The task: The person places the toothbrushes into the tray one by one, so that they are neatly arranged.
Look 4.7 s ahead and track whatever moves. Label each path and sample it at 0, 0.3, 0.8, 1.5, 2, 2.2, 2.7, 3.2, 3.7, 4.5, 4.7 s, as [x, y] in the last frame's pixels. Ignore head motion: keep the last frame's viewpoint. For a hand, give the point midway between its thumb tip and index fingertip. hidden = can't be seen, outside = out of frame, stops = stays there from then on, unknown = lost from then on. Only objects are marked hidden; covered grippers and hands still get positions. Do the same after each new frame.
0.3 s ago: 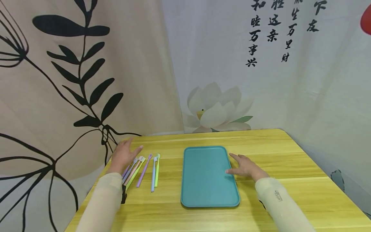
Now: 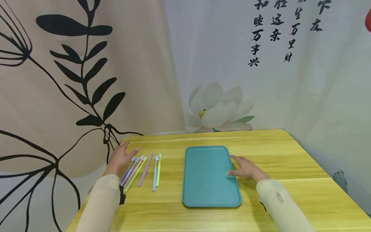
left hand: [130, 144] [124, 152] [119, 161] [118, 169] [120, 170] [119, 170] stops

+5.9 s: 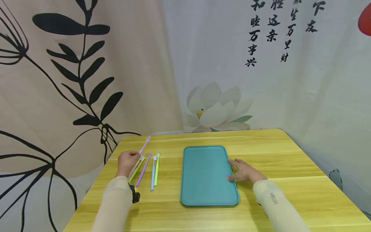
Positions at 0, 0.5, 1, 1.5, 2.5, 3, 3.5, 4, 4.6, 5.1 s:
light purple toothbrush: [140, 153] [161, 149] [177, 148] [193, 149] [213, 161] [218, 164] [220, 167] stops
left hand: [136, 154] [158, 150] [175, 148] [190, 150] [210, 161] [215, 164] [216, 168] [215, 167] [214, 168] [213, 162]

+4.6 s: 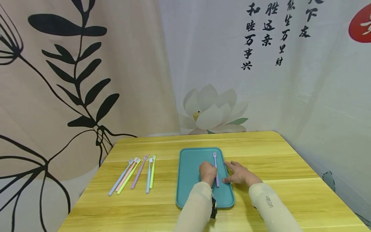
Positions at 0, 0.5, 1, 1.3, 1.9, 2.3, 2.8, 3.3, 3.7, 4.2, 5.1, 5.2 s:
left hand: [210, 170] [209, 164] [199, 153] [190, 147] [170, 142] [162, 142] [148, 142] [136, 145] [128, 149] [120, 157] [117, 172] [117, 172]

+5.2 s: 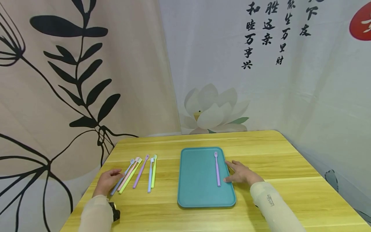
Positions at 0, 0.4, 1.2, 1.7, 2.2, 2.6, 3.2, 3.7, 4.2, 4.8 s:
light blue toothbrush: [122, 177] [122, 177] [122, 177] [122, 176] [121, 174] [123, 168] [139, 155] [160, 152] [178, 149] [197, 157]
left hand: [119, 172] [119, 174] [119, 175] [119, 176] [118, 175] [118, 169] [136, 156] [156, 152] [175, 149] [194, 157]

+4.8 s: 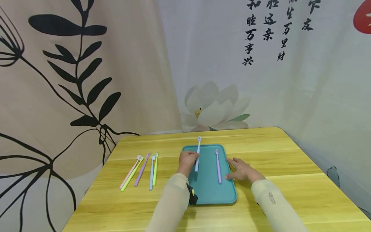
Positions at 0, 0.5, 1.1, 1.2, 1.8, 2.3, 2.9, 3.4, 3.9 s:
light blue toothbrush: [198, 154] [207, 159] [211, 166] stops
left hand: [195, 154] [204, 161] [206, 167] [207, 167] [208, 168] [209, 168] [207, 166] [198, 153] [176, 141]

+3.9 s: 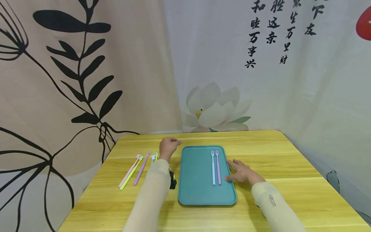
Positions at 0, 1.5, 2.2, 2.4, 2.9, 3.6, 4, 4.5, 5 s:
pink toothbrush: [129, 171] [129, 171] [129, 171] [129, 171] [129, 171] [129, 170] [128, 169] [128, 164] [134, 157]
left hand: [176, 141] [127, 159] [125, 167] [125, 169] [125, 169] [126, 170] [124, 170] [124, 166] [132, 159]

